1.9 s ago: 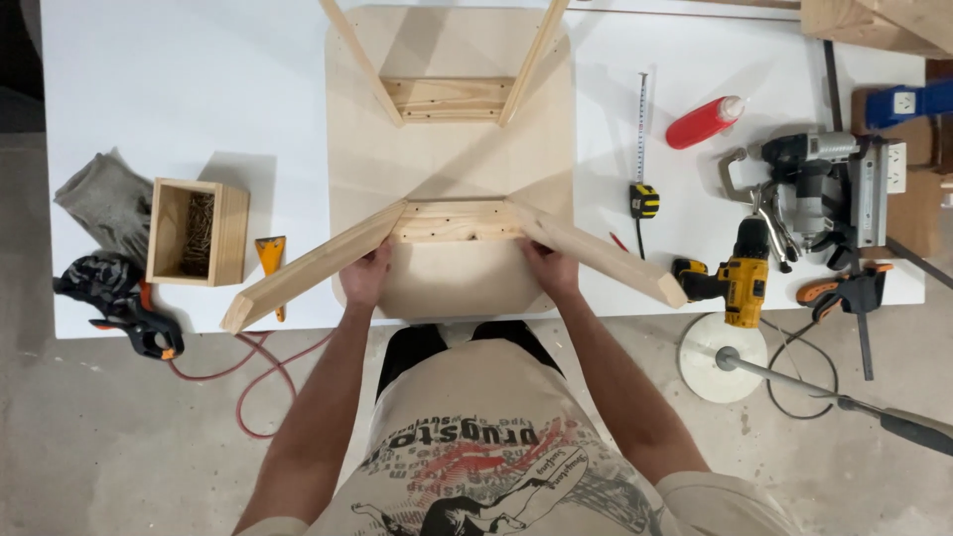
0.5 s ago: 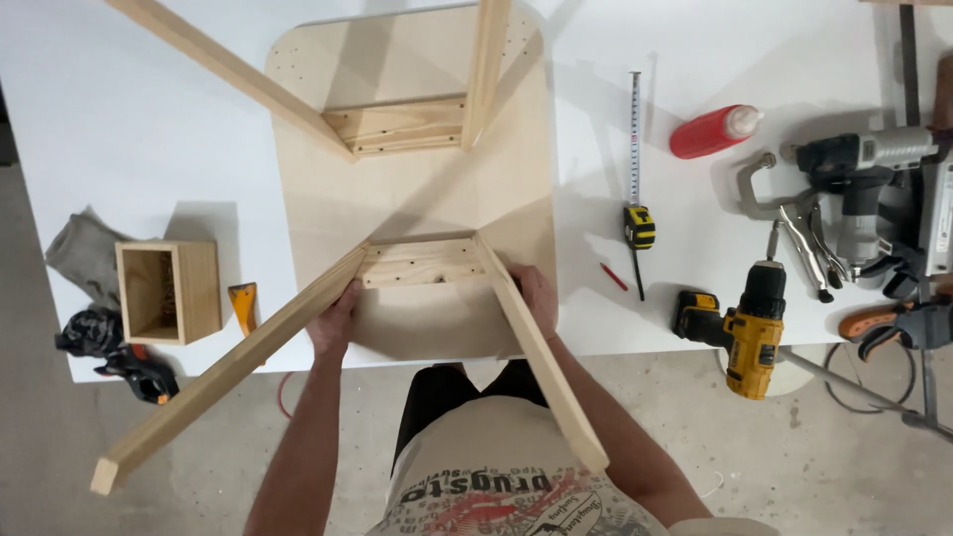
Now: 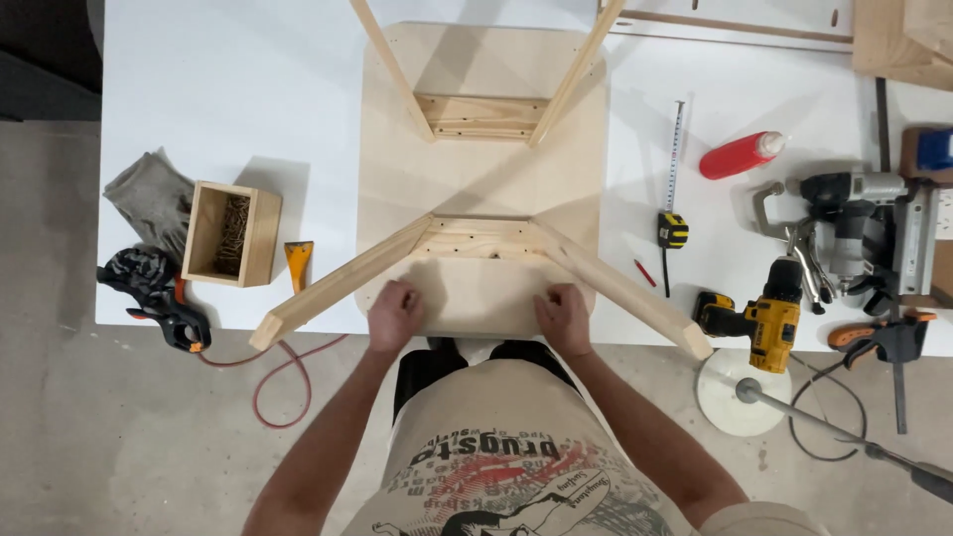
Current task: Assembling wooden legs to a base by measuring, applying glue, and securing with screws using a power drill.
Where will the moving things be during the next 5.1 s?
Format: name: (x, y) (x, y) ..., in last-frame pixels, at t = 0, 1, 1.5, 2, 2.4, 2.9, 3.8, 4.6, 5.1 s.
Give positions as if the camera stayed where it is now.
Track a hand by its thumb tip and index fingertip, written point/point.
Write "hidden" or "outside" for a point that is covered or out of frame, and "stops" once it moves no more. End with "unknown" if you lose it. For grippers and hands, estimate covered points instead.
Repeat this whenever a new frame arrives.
left hand: (421, 299)/(413, 293) (459, 246)/(476, 241) (472, 232)/(480, 213) (475, 193)/(475, 174) (477, 194)/(474, 176) (476, 196)/(473, 178) (468, 276)/(467, 257) (408, 255)/(399, 265) (409, 255)/(401, 265)
right hand: (540, 298)/(553, 291) (496, 258)/(488, 236) (495, 227)/(492, 211) (492, 190)/(492, 178) (484, 187)/(490, 177) (483, 188)/(491, 179) (469, 240)/(469, 230) (547, 266)/(559, 272) (547, 260)/(561, 271)

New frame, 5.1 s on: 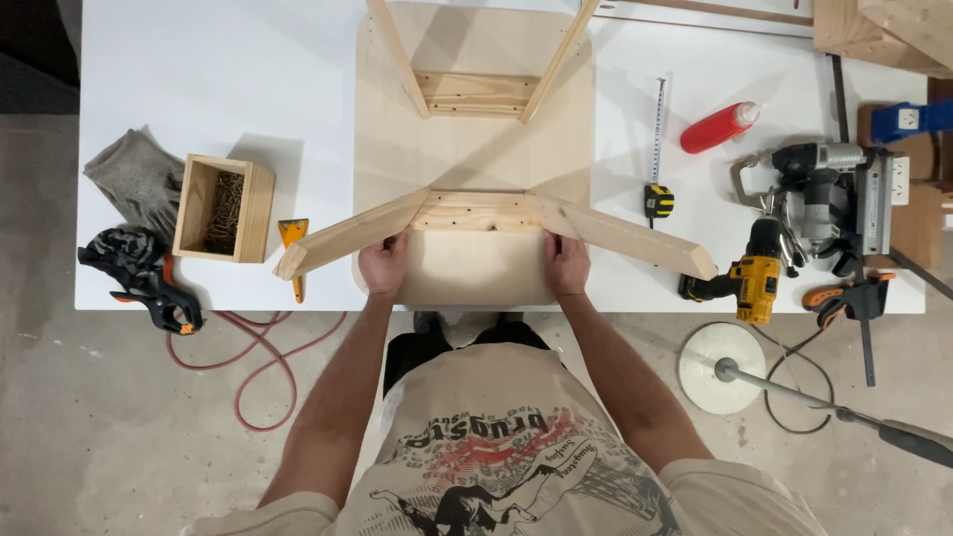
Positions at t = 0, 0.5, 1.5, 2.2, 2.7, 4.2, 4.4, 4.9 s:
yellow and black cordless drill: (755, 277) (755, 277) (755, 277) (755, 277) (755, 277) (575, 290) (558, 278) (556, 281)
left hand: (411, 231)/(401, 241) (410, 230)/(401, 243) (414, 234)/(400, 225) (440, 215)/(410, 219) (438, 225)/(416, 225) (231, 224)/(225, 217) (218, 215)/(218, 203) (239, 218)/(248, 193)
right hand: (544, 233)/(558, 244) (545, 233)/(558, 243) (547, 234)/(564, 228) (559, 238)/(557, 228) (565, 243)/(575, 233) (555, 294)/(570, 281) (543, 293)/(548, 277) (537, 307)/(563, 284)

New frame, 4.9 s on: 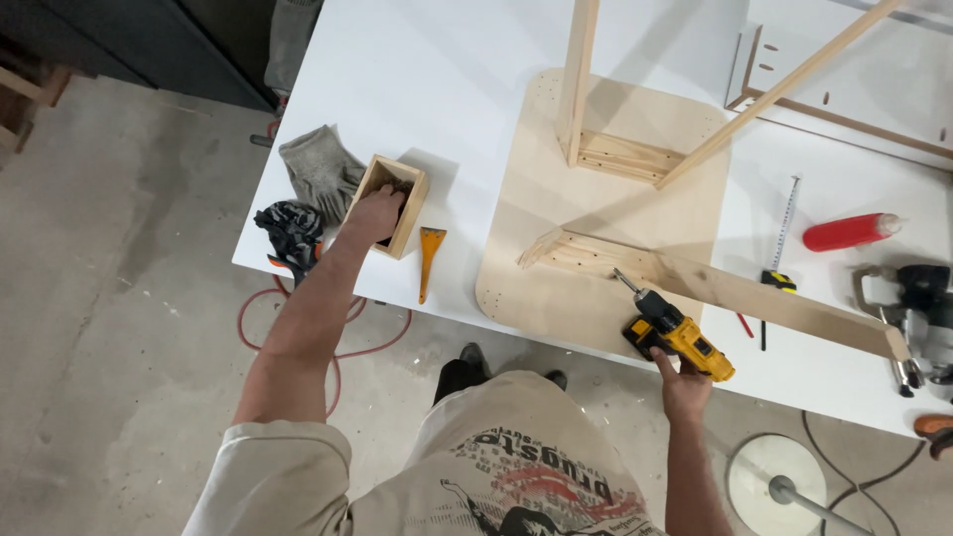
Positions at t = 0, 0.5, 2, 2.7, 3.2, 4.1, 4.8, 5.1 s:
left hand: (391, 216)/(401, 196) (388, 212)/(389, 207) (388, 214)/(399, 203) (407, 241)/(409, 233) (420, 265)/(424, 258) (518, 331)/(516, 325) (548, 320)/(547, 314) (556, 316)/(553, 313)
right hand: (646, 358)/(676, 342) (600, 388)/(604, 385) (479, 264)/(448, 284) (450, 232)/(419, 247) (446, 252)/(422, 258) (559, 303)/(567, 294) (572, 317)/(589, 314) (582, 318)/(588, 322)

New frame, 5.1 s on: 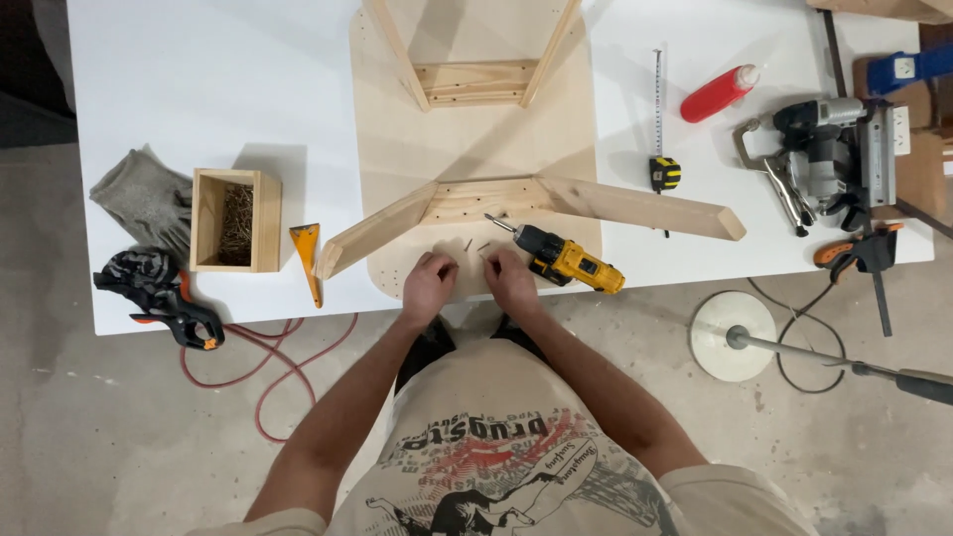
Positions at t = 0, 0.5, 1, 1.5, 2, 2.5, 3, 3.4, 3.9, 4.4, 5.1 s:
yellow and black cordless drill: (566, 259) (566, 259) (570, 262) (572, 274) (593, 296) (594, 296) (599, 250) (573, 199) (574, 192) stops
small dark screw: (488, 259) (485, 296) (459, 294) (467, 259) (497, 251) (502, 260) (508, 224) (532, 206) (535, 202) (533, 202) hidden
left hand: (455, 268)/(452, 266) (486, 289)/(483, 291) (460, 290)/(454, 282) (461, 257)/(458, 249) (485, 243)/(484, 233) (494, 255)/(494, 249) (528, 224)/(531, 215) (532, 206)/(543, 201) (527, 210)/(537, 202) (525, 210)/(531, 205) (526, 218)/(530, 197)
right hand: (484, 260)/(491, 263) (484, 298)/(485, 293) (549, 278)/(581, 257) (547, 285)/(557, 283) (565, 304)/(577, 316) (565, 310)/(576, 321) (583, 278)/(594, 291) (560, 223)/(578, 229) (561, 217)/(579, 228) (562, 212)/(578, 226) (554, 211)/(570, 230)

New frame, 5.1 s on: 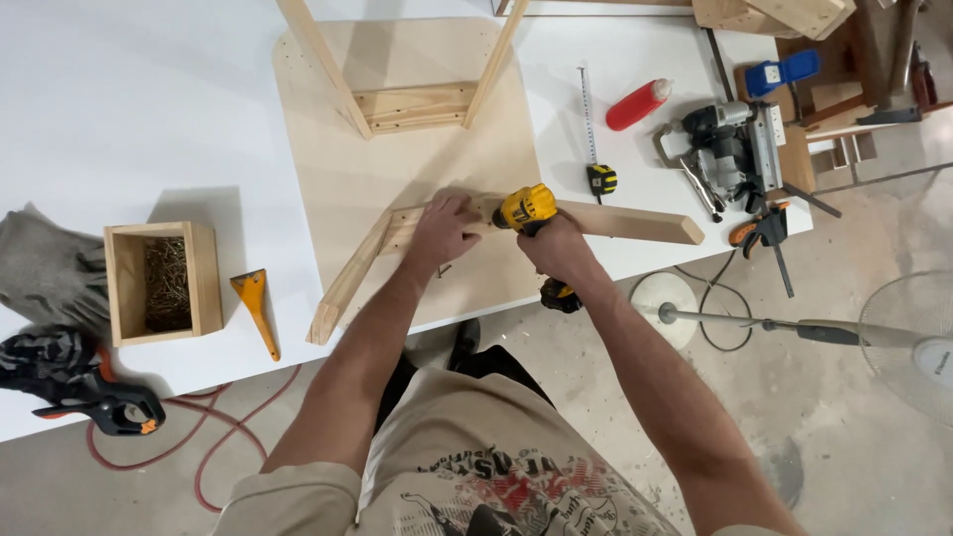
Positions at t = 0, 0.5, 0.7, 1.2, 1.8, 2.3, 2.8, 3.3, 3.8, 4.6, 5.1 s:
yellow and black cordless drill: (529, 213) (529, 212) (527, 214) (525, 214) (536, 268) (563, 335) (564, 328) (556, 325) (559, 324) (596, 319) (557, 298)
small dark screw: (439, 271) (439, 271) (439, 271) (439, 271) (439, 271) (439, 271) (429, 278) (469, 295) (481, 295) (546, 273) (475, 256)
left hand: (479, 238)/(480, 217) (478, 236)/(480, 217) (477, 236)/(481, 218) (476, 235)/(480, 217) (476, 240)/(478, 220) (424, 282)/(420, 275) (430, 275)/(425, 274) (456, 289)/(450, 282) (467, 285)/(458, 284) (500, 276)/(489, 272) (373, 297)/(360, 289)
right hand: (515, 233)/(533, 249) (522, 237)/(531, 244) (522, 236)/(532, 246) (518, 236)/(529, 244) (529, 286)/(545, 287) (552, 351)/(559, 346) (556, 347)/(560, 334) (550, 341)/(551, 325) (554, 338)/(550, 323) (597, 327)/(588, 304) (549, 314)/(554, 296)

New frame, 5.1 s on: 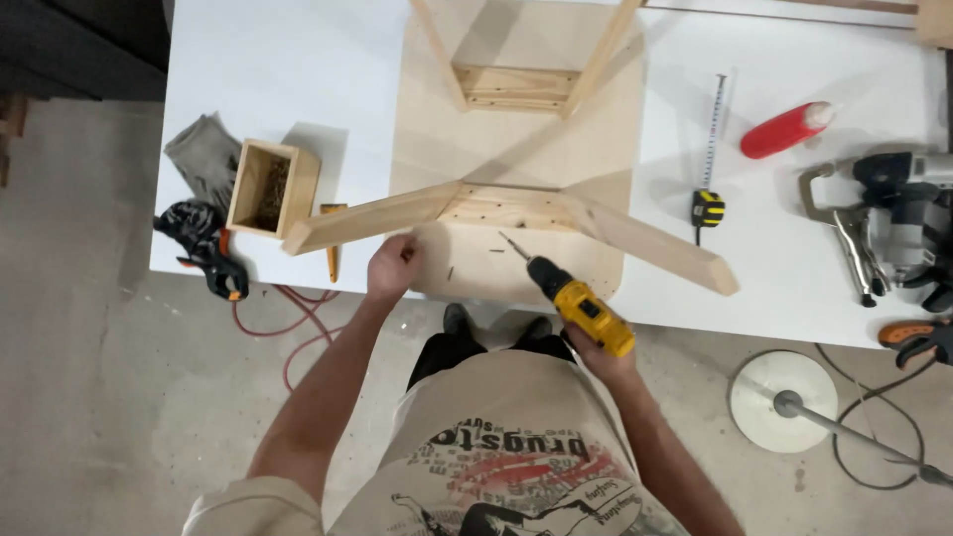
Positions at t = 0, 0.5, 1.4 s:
yellow and black cordless drill: (582, 308) (565, 236) (474, 200)
small dark screw: (503, 235) (475, 188) hidden
left hand: (419, 250)/(411, 240) (438, 218)/(423, 210) (441, 214)/(422, 213)
right hand: (567, 321)/(580, 306) (544, 256)/(551, 272) (470, 223)/(497, 232)

